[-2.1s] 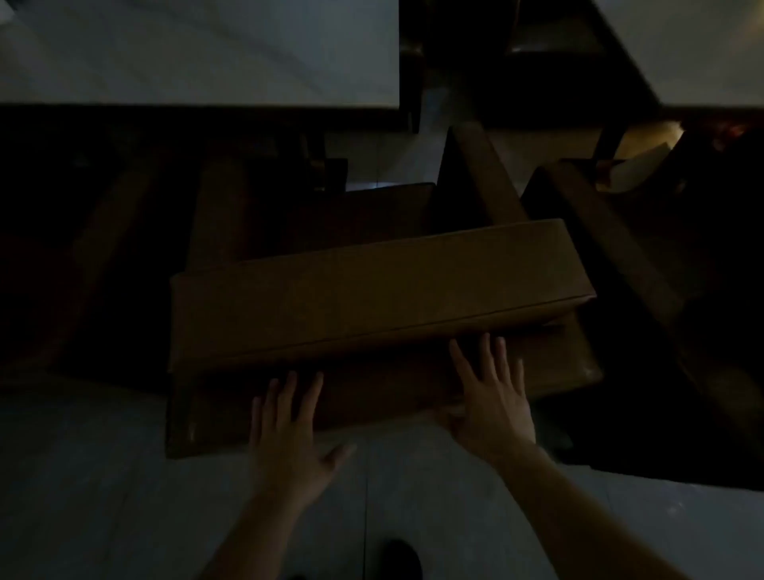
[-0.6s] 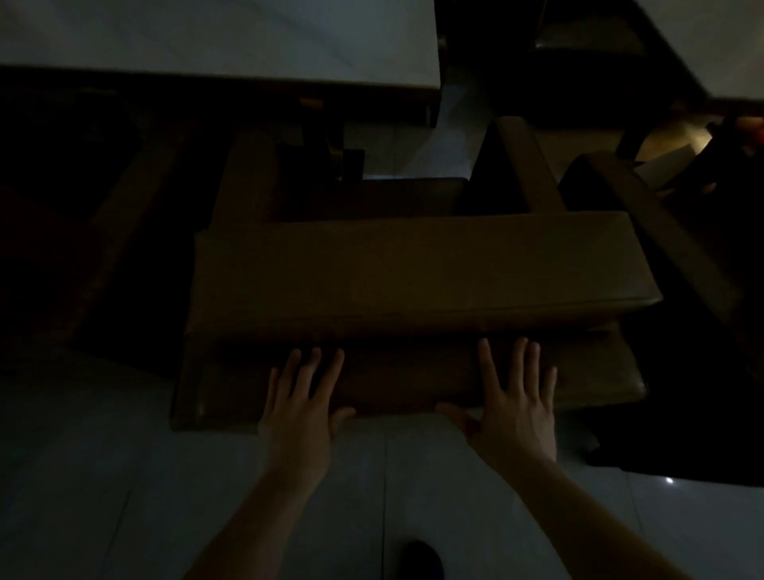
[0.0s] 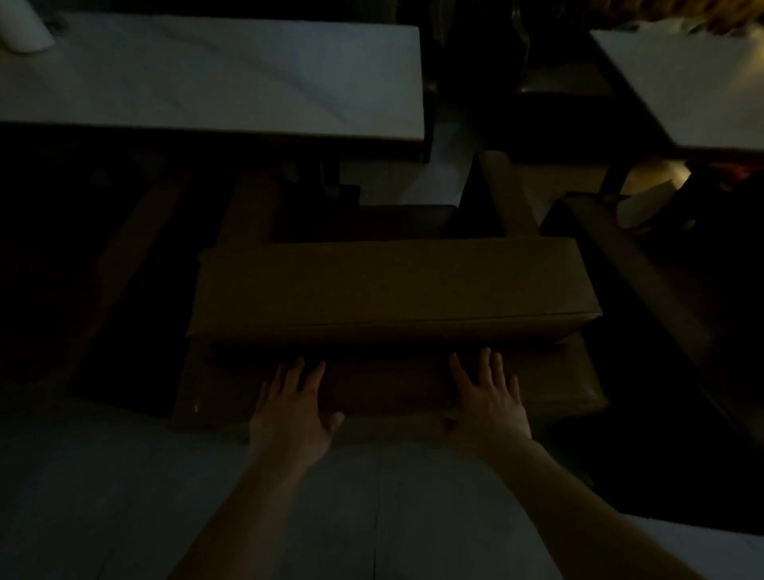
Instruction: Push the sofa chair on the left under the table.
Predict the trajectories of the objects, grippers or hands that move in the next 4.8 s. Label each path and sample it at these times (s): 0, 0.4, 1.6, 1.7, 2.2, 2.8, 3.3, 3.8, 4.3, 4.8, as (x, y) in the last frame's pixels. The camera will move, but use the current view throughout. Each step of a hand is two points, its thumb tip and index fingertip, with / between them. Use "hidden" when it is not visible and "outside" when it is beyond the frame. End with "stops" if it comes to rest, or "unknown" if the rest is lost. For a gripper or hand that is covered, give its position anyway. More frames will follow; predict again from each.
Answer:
brown leather sofa chair: (394, 291) (723, 317) stops
brown leather sofa chair: (692, 311) (692, 311) (692, 311) (692, 311) (692, 311) outside outside outside outside outside
left hand: (343, 403)/(320, 352) (423, 447)/(390, 370) unknown
right hand: (424, 413)/(458, 348) (518, 476)/(558, 392) unknown

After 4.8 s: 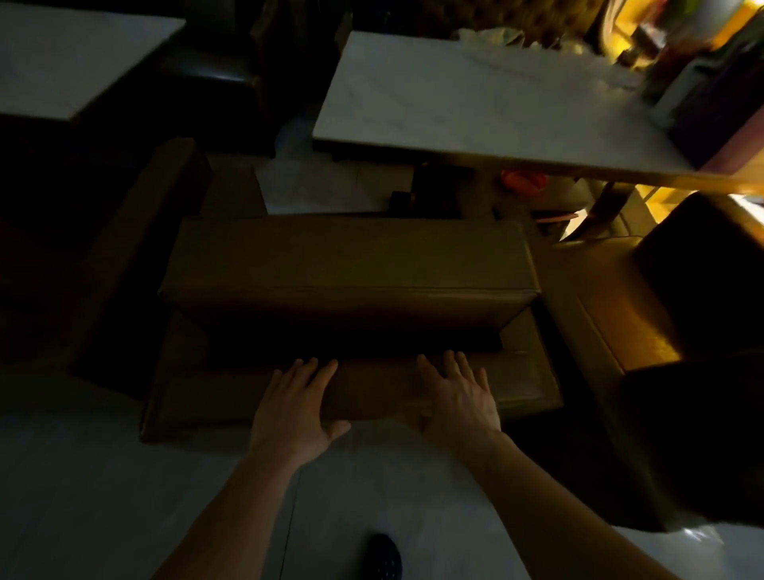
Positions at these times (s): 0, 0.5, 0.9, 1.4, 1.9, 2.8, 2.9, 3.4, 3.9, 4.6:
brown leather sofa chair: (352, 263) (603, 322) stops
brown leather sofa chair: (680, 347) (680, 347) (680, 347) (680, 347) (680, 347) (744, 350) (746, 351) outside outside (761, 351)
left hand: (354, 413)/(334, 349) outside/(495, 432) outside outside outside outside outside outside outside outside
right hand: (399, 409)/(423, 345) outside/(637, 453) outside outside outside outside outside outside outside outside

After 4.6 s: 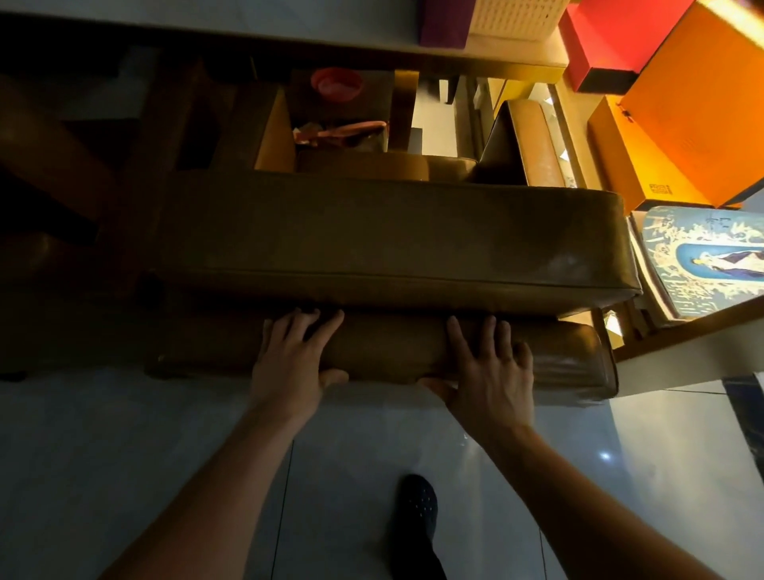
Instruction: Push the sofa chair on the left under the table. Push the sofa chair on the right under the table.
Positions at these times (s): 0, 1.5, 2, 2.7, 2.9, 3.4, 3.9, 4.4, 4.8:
brown leather sofa chair: (66, 179) (66, 179) (66, 179) (66, 179) (66, 179) (66, 179) outside outside outside
brown leather sofa chair: (394, 239) (397, 191) (397, 214) (444, 220) stops
left hand: (349, 366)/(337, 307) (356, 311)/(342, 258) (359, 308)/(347, 252) (194, 297)/(180, 231) outside outside outside outside outside
right hand: (423, 373)/(459, 315) (420, 314)/(452, 265) (422, 313)/(454, 262) (299, 309)/(331, 245) (121, 310)/(170, 229) outside outside outside outside

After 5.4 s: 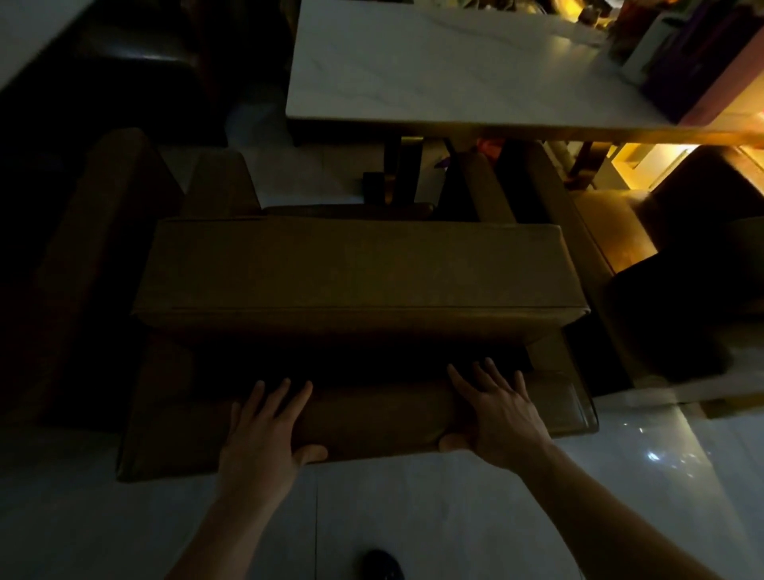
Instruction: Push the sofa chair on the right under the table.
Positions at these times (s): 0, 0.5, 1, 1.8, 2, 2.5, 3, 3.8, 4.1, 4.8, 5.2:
brown leather sofa chair: (48, 293) (48, 293) (48, 293) (48, 293) (48, 293) (48, 293) (48, 293) (48, 293) outside outside outside
brown leather sofa chair: (358, 269) (359, 242) (361, 235) (358, 229) (357, 233) outside stops
left hand: (330, 439)/(307, 373) (324, 398)/(306, 338) (322, 394)/(304, 334) (318, 387)/(297, 331) (320, 389)/(298, 332) (241, 396)/(216, 342) outside outside outside outside outside
right hand: (436, 441)/(451, 358) (427, 400)/(443, 327) (423, 395)/(439, 325) (417, 384)/(435, 318) (418, 385)/(437, 319) (354, 403)/(367, 353) outside outside outside outside outside

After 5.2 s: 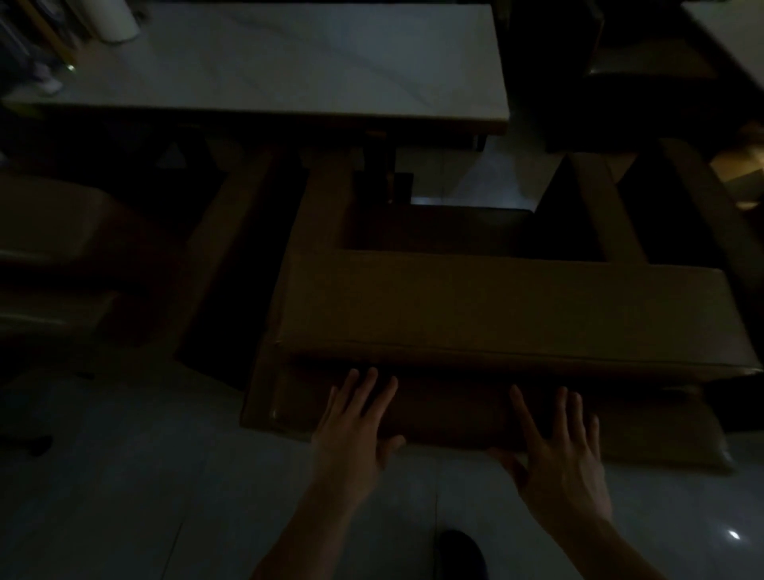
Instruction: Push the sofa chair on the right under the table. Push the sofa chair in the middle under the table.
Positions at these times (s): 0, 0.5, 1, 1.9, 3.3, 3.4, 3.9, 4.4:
brown leather sofa chair: (507, 313) (501, 303) (506, 263) (508, 276) (501, 276) (497, 281) (466, 282) (466, 282)
left hand: (402, 439)/(393, 379) (388, 428)/(386, 365) (391, 351)/(387, 302) (366, 391)/(360, 338) (350, 371)/(347, 322) (352, 371)/(343, 319) (340, 428)/(323, 339) outside/(611, 414)
right hand: (496, 443)/(520, 399) (477, 410)/(506, 379) (471, 361)/(497, 322) (417, 391)/(451, 342) (412, 382)/(431, 328) (417, 390)/(434, 327) (439, 453)/(467, 361) outside

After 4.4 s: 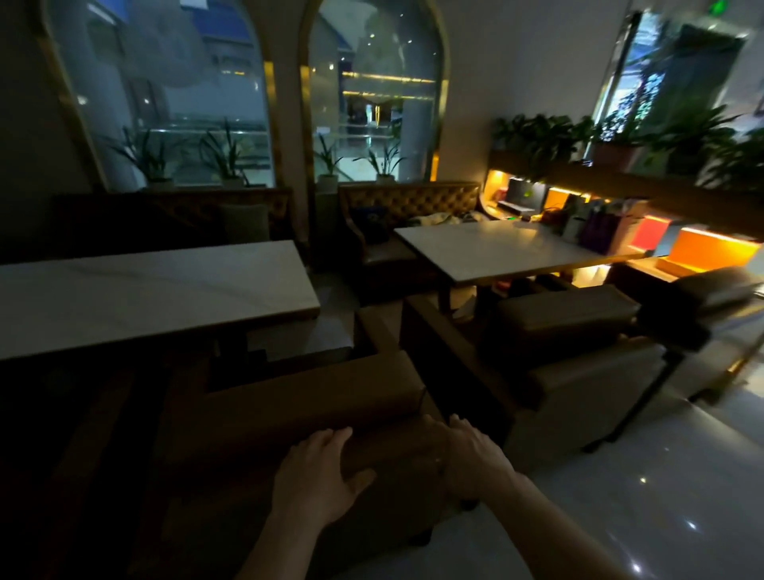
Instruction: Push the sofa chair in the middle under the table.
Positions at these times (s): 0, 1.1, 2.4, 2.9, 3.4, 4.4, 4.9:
brown leather sofa chair: (555, 335) (555, 335) (544, 332) (542, 332) (547, 350) (535, 341) (531, 332)
left hand: (378, 467)/(352, 420) (648, 394)/(612, 366) (591, 375)/(563, 349) (586, 377)/(561, 353) (594, 400)/(569, 373) (571, 394)/(547, 367) (570, 390)/(545, 363)
right hand: (413, 462)/(424, 410) (670, 400)/(669, 370) (616, 368)/(598, 341) (614, 372)/(596, 347) (626, 394)/(605, 367) (604, 385)/(582, 359) (601, 379)/(581, 353)

